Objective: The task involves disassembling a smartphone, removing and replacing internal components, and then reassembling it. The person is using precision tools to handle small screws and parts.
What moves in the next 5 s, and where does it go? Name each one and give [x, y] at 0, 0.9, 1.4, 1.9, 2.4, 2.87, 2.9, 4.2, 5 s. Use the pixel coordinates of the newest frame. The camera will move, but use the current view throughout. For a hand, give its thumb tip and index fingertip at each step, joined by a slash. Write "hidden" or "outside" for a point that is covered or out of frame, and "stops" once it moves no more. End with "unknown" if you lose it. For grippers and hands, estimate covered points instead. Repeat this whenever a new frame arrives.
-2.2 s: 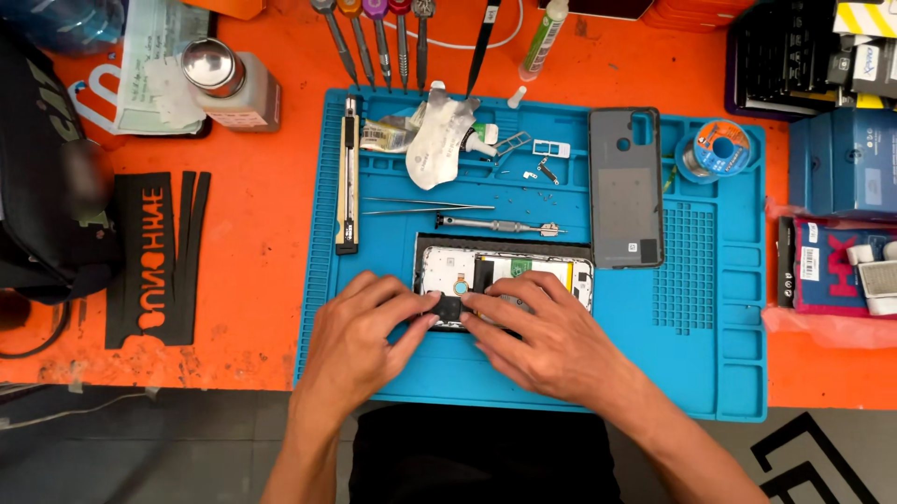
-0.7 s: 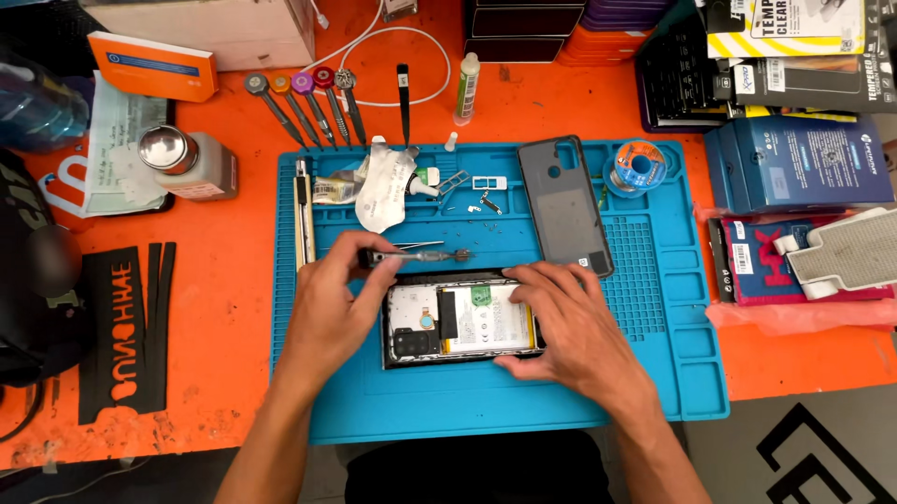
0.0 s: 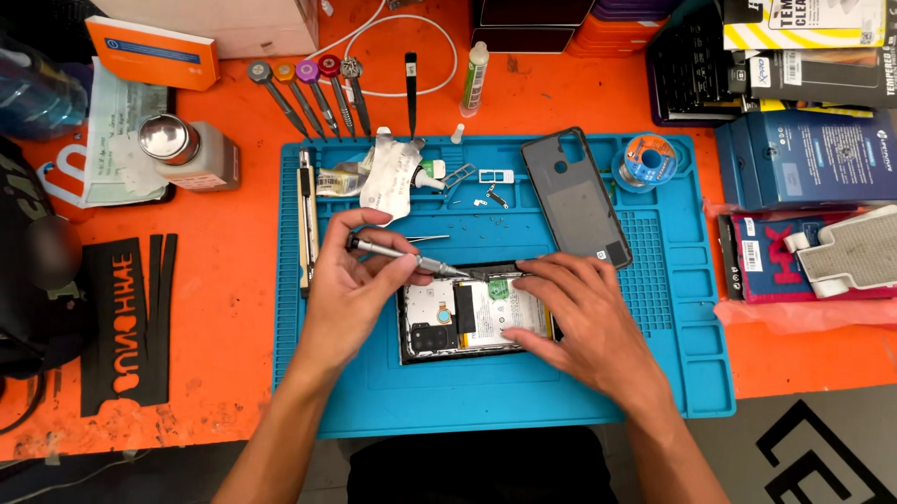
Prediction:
left hand: [407, 261]/[387, 220] [415, 265]/[392, 241] [416, 264]/[394, 247] [415, 265]/[394, 245] [396, 254]/[371, 233] [392, 251]/[366, 234] [392, 251]/[367, 234] [419, 266]/[398, 252] [408, 260]/[391, 243]
right hand: [508, 333]/[514, 284] [483, 267]/[476, 267] [487, 268]/[473, 269] [485, 266]/[474, 267] [507, 241]/[499, 221] [513, 251]/[496, 233] [502, 259]/[490, 240] [491, 261]/[474, 260] [511, 236]/[490, 231]

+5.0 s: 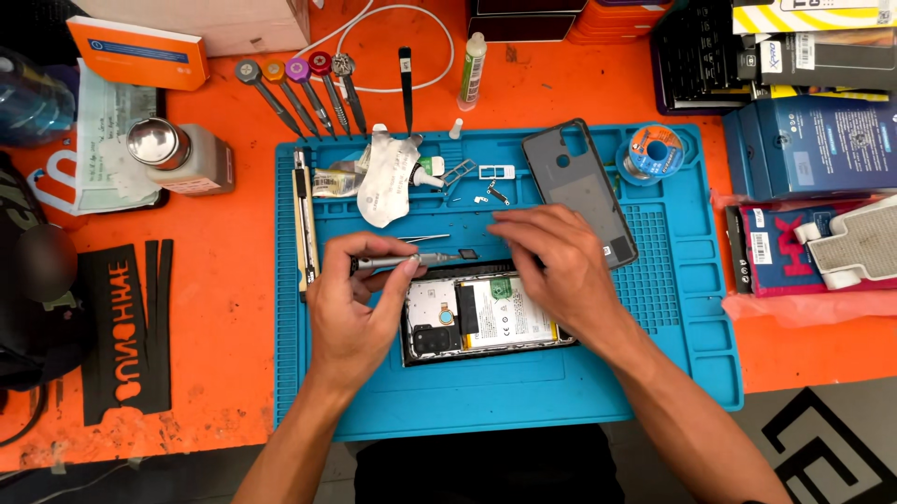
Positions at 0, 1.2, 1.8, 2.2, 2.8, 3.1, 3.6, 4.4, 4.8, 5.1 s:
left hand: [406, 264]/[388, 247] [412, 268]/[381, 254] [407, 264]/[379, 253] [400, 258]/[373, 242] [406, 264]/[374, 242] [410, 262]/[376, 258] [409, 262]/[373, 260] [398, 264]/[360, 256] [398, 266]/[363, 261] [401, 269]/[366, 263]
right hand: [512, 234]/[490, 230] [482, 270]/[483, 262] [494, 258]/[487, 250] [501, 251]/[496, 239] [490, 261]/[488, 254] [488, 268]/[487, 258] [484, 269]/[480, 261] [486, 265]/[493, 231] stops

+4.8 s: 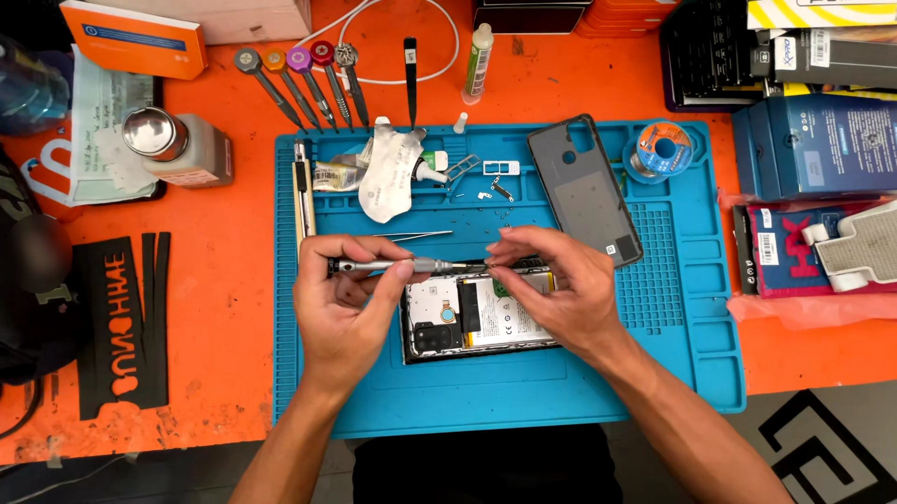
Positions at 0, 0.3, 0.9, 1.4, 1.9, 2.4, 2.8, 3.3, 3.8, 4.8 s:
silver precision screwdriver tool: [402, 266] [404, 266] [406, 267] [410, 270] [396, 271] [426, 273] hidden hidden hidden [410, 252]
left hand: [401, 264]/[366, 258] [405, 267]/[369, 261] [410, 271]/[372, 265] [416, 276]/[381, 269] [405, 266]/[375, 230] [441, 282]/[442, 250] [450, 306]/[495, 277] [485, 267]/[444, 286] [458, 270]/[443, 286] [426, 255]/[383, 245]
right hand: [493, 263]/[501, 229] [494, 261]/[504, 227] [495, 257]/[502, 231] [501, 263]/[498, 239] [474, 314]/[470, 310] [468, 333]/[456, 318] [473, 326]/[454, 309] [479, 307]/[462, 292] [495, 242]/[503, 227] [503, 252]/[522, 207]

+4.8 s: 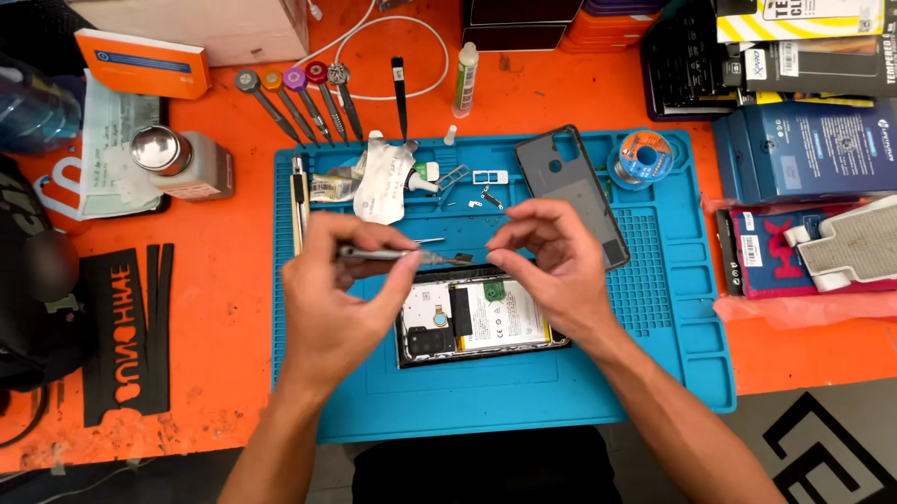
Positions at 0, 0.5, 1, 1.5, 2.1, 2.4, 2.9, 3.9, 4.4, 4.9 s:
silver precision screwdriver tool: [401, 256] [408, 256] [409, 258] [412, 260] [408, 259] [407, 258] [389, 259] [332, 289] stops
left hand: [416, 260]/[375, 250] [418, 263]/[365, 257] [423, 269]/[373, 264] [426, 263]/[377, 267] [425, 263]/[380, 263] [419, 261]/[374, 256] [403, 258]/[351, 245] [349, 283]/[304, 274] [355, 283]/[318, 277] [352, 285]/[311, 280]
right hand: [492, 257]/[509, 213] [500, 255]/[514, 216] [501, 252]/[513, 220] [498, 254]/[520, 217] [490, 257]/[511, 220] [488, 259]/[508, 218] [494, 245]/[500, 220] [441, 347]/[432, 300] [434, 350]/[427, 295] [424, 352]/[420, 296]

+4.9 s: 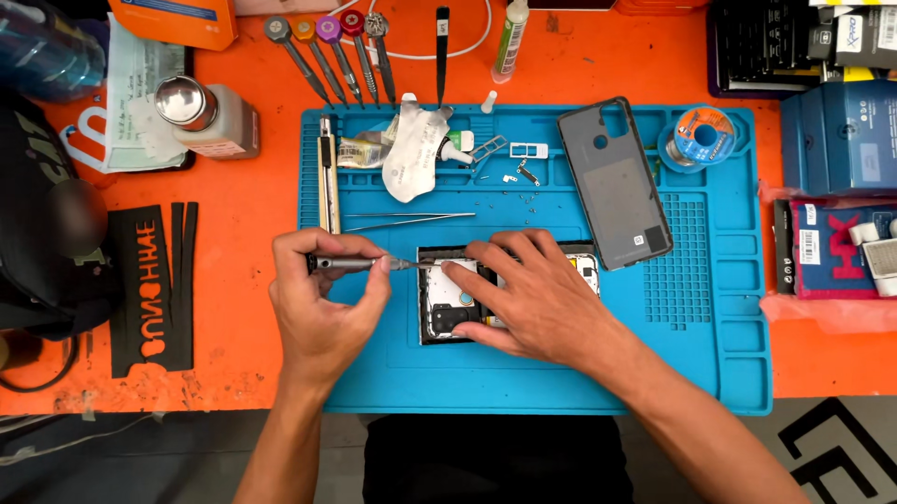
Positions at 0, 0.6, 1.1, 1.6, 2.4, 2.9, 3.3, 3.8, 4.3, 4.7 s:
silver precision screwdriver tool: [367, 263] [376, 262] hidden hidden hidden [422, 268] [418, 245] [412, 189] [356, 274] [350, 289]
left hand: [383, 257]/[340, 249] [392, 263]/[362, 245] [457, 273]/[425, 259] [458, 264]/[421, 266] [442, 259]/[414, 258] [439, 280]/[415, 264] [428, 247]/[422, 221] [421, 194]/[383, 157] [367, 265]/[303, 251] [362, 281]/[298, 268]
right hand: [451, 330]/[450, 272] [452, 331]/[454, 272] [487, 314]/[484, 267] [489, 315]/[486, 265] [498, 297]/[490, 261] [498, 295]/[490, 264] [506, 277]/[501, 261] [505, 273]/[500, 256] [479, 306]/[470, 271] [452, 335]/[441, 286]

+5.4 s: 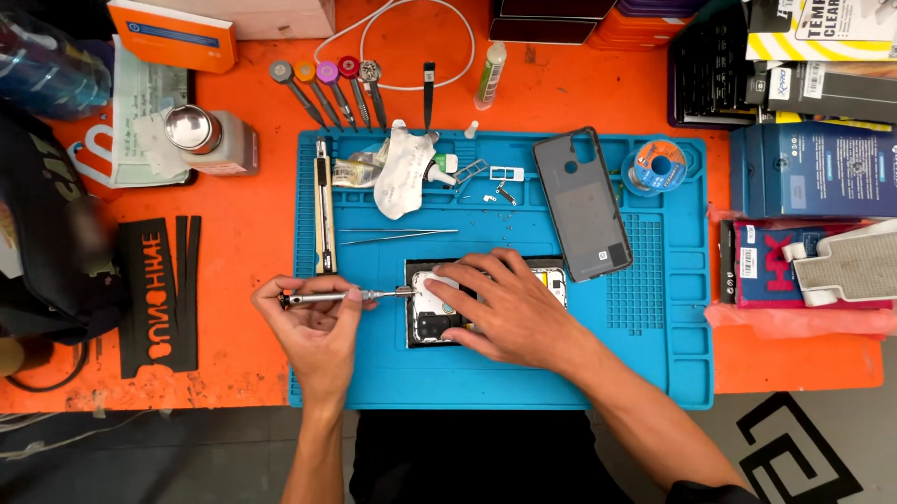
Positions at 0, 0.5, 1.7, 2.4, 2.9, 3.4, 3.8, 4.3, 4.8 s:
silver precision screwdriver tool: [345, 295] [345, 296] [346, 300] [348, 296] [327, 272] [420, 217] [412, 223] [347, 309] [344, 321]
left hand: [356, 290]/[300, 279] [356, 295]/[299, 284] [359, 299]/[307, 290] [359, 290]/[311, 282] [344, 268]/[285, 258] [432, 222]/[399, 198] [421, 227]/[382, 199] [350, 303]/[302, 300] [349, 314]/[301, 312]

